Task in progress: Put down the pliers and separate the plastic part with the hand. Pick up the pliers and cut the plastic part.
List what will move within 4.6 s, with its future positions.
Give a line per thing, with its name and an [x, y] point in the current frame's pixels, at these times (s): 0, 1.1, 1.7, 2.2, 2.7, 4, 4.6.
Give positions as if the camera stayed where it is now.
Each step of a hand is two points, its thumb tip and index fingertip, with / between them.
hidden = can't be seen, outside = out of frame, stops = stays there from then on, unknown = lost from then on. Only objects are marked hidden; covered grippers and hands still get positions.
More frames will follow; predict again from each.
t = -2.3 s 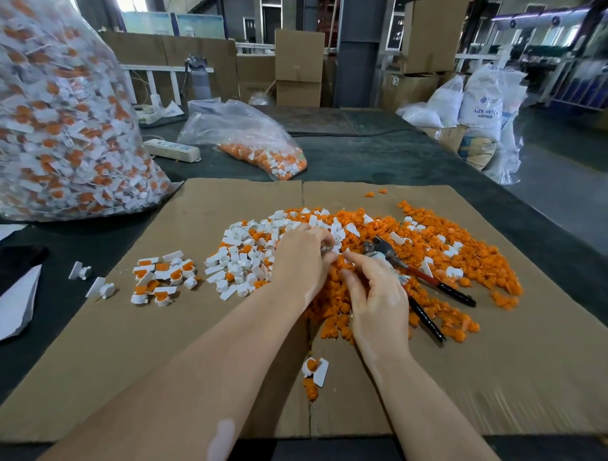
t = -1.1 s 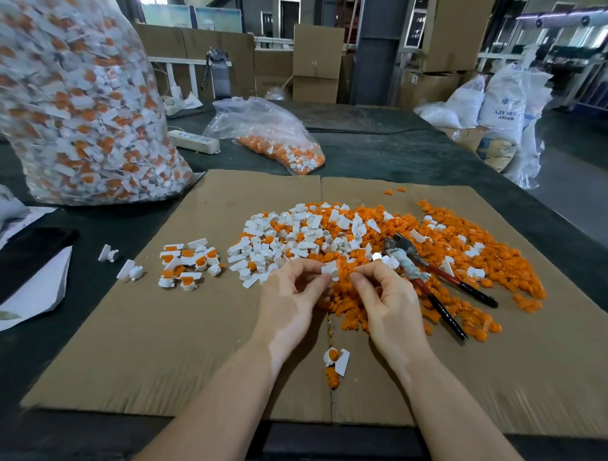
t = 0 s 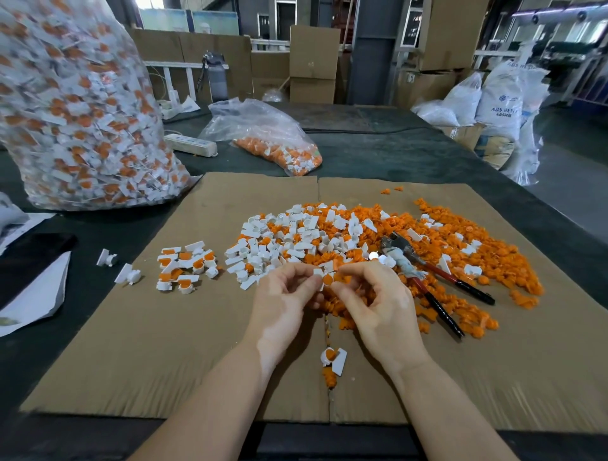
red and black handled pliers: [422, 270] [417, 269] [391, 260] [362, 275] [361, 284] [419, 270] [419, 270]
small white plastic clip: [319, 274] [323, 269] [310, 248] [307, 241] [307, 247] [323, 275] [325, 281]
left hand: [320, 276]/[324, 275] [327, 275]/[324, 274] [319, 249]/[319, 253] [313, 244]/[309, 244] [313, 254]/[314, 252] [320, 276]/[327, 261] [329, 281]/[335, 263]
right hand: [333, 283]/[335, 272] [411, 280]/[438, 271] [380, 262]/[391, 264] [354, 282]/[353, 302] [347, 284]/[364, 294] [333, 286]/[328, 280] [337, 282]/[333, 275]

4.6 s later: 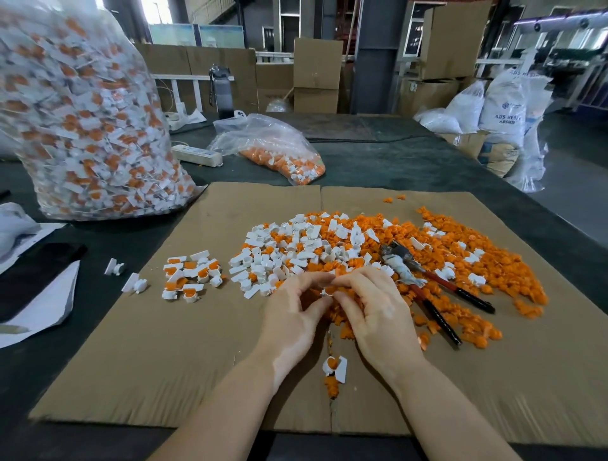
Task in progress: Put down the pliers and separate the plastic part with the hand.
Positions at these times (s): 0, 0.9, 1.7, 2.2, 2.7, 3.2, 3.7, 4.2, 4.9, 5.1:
left hand: [331, 290]/[337, 273] [254, 275]/[246, 277] [247, 278]/[237, 271] [258, 262]/[253, 257] [324, 275]/[331, 269] [329, 281]/[330, 279] [334, 284]/[340, 283] [324, 281]/[332, 278] [329, 284]/[328, 280] [330, 283]/[328, 278]
right hand: [339, 291]/[335, 284] [344, 288]/[343, 288] [329, 299]/[339, 294] [343, 289]/[348, 295] [353, 284]/[353, 282] [343, 287]/[347, 292] [342, 295]/[350, 305] [333, 295]/[330, 275] [389, 270]/[404, 254] [412, 293]/[437, 288]

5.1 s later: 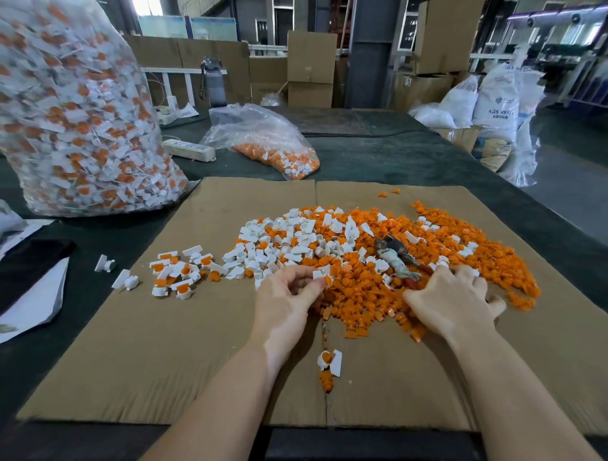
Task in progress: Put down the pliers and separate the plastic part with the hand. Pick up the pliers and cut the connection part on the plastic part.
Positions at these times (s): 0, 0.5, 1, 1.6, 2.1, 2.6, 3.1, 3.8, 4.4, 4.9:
red and black handled pliers: [411, 272] [386, 263] [357, 280] [361, 284] [411, 270] [417, 276] stops
small white plastic clip: [321, 272] [312, 257] [303, 244] [300, 251] [314, 269] [322, 275] [323, 278] [325, 288] [324, 278] [329, 282]
small orange plastic piece: [328, 279] [322, 261] hidden hidden hidden [326, 285] stops
left hand: [324, 277]/[323, 273] [319, 260]/[319, 260] [309, 249]/[307, 248] [307, 255]/[306, 253] [307, 269]/[314, 257] [327, 293]/[331, 265] [331, 290]/[332, 266] [334, 291]/[340, 272] [331, 289]/[333, 266] [334, 290]/[336, 267]
right hand: [407, 286]/[431, 281] [376, 266]/[387, 270] [347, 289]/[358, 309] [343, 291]/[362, 287] [395, 274]/[427, 262] [333, 286]/[329, 284] [335, 289]/[335, 282] [338, 288]/[338, 289] [344, 285]/[337, 277] [339, 289]/[338, 292]

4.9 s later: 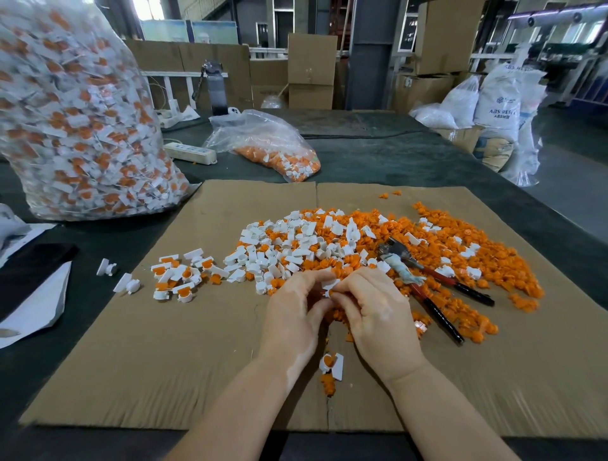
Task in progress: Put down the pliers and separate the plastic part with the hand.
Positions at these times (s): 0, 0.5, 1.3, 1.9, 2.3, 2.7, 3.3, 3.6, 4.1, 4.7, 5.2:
small white plastic clip: [330, 284] [324, 282] [256, 285] [208, 287] stops
small white plastic clip: hidden hidden hidden hidden hidden hidden hidden hidden [310, 275] [334, 287] [337, 286]
left hand: [335, 293]/[337, 269] [333, 289]/[332, 267] [237, 267]/[234, 258] [302, 265]/[304, 254] [338, 290]/[340, 270] [346, 281]/[347, 269] [262, 278]/[266, 264] [264, 277]/[267, 263] [293, 277]/[319, 269] [326, 272]/[328, 274] [344, 280]/[339, 268]
right hand: [340, 292]/[339, 295] [339, 288]/[336, 284] [343, 289]/[340, 289] [338, 286]/[334, 275] [345, 282]/[337, 275] [346, 281]/[336, 271] [346, 280]/[347, 283] [349, 281]/[348, 279] [339, 285]/[337, 283] [358, 273]/[353, 268] [360, 273]/[358, 269]

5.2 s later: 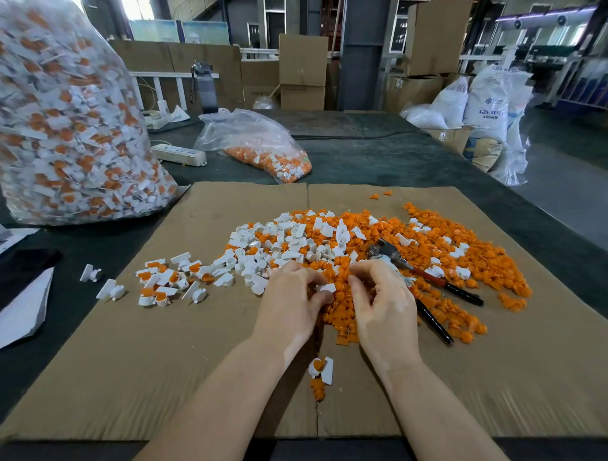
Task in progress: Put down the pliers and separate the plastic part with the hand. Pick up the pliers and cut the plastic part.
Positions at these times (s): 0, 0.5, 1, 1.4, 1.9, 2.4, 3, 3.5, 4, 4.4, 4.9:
red and black handled pliers: [409, 276] [409, 276] [409, 276] [409, 276] [409, 276] [409, 276] [409, 276] [409, 276] [409, 276] [398, 268] [393, 261]
small white plastic clip: [327, 288] [314, 274] [308, 281] [314, 280] [314, 277] [313, 280] [314, 277] [313, 278] [313, 279] [313, 276] [307, 256]
small orange plastic piece: hidden hidden hidden [324, 287] [322, 285] [321, 287] [322, 286] [320, 286] [320, 286] [320, 282] [315, 259]
left hand: [333, 283]/[328, 271] [316, 274]/[316, 271] [307, 278]/[308, 279] [316, 283]/[317, 282] [312, 284]/[316, 282] [313, 286]/[318, 280] [316, 285]/[316, 282] [315, 287]/[317, 285] [317, 284]/[317, 283] [316, 280]/[316, 281] [312, 257]/[312, 261]
right hand: [349, 275]/[347, 271] [341, 277]/[338, 275] [336, 279]/[338, 283] [327, 289]/[333, 300] [321, 290]/[324, 293] [324, 291]/[317, 272] [323, 290]/[321, 269] [323, 290]/[318, 272] [323, 290]/[316, 274] [396, 271]/[421, 258] [384, 266]/[405, 265]

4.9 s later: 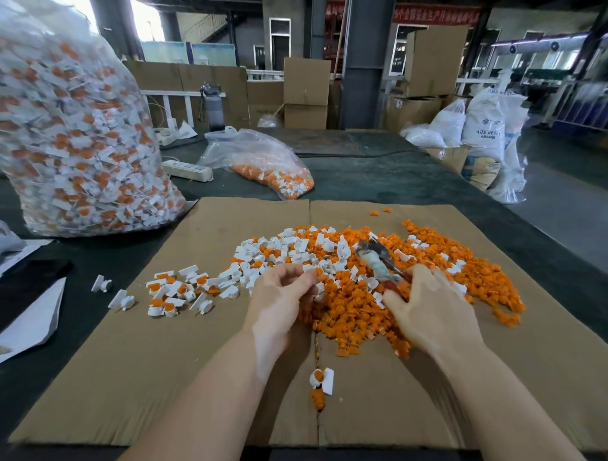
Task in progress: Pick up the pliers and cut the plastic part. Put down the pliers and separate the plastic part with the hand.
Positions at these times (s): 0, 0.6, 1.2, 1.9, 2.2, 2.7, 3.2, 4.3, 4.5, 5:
red and black handled pliers: [391, 276] [346, 302] [349, 308] [395, 294] stops
small white plastic clip: [310, 270] [299, 266] [298, 276] [316, 292] [321, 297] [319, 298] hidden hidden hidden hidden
small white plastic clip: hidden hidden hidden hidden hidden hidden hidden [262, 291] [263, 292] [316, 290]
small orange plastic piece: [317, 273] hidden hidden hidden [323, 306] [323, 304] hidden hidden hidden hidden
left hand: [315, 271]/[314, 275] [303, 271]/[304, 273] [301, 278]/[305, 279] [310, 290]/[318, 289] [323, 315]/[327, 287] [326, 302]/[329, 282] [219, 291]/[221, 280] [269, 286]/[264, 269] [272, 291]/[268, 277] [320, 290]/[325, 285]
right hand: [383, 281]/[403, 281] [339, 308]/[345, 332] [331, 316]/[352, 311] [344, 304]/[336, 287] [330, 304]/[326, 300] [331, 302]/[330, 298] [338, 302]/[337, 300] [325, 322]/[329, 321] [334, 309]/[333, 301] [347, 297]/[345, 295]

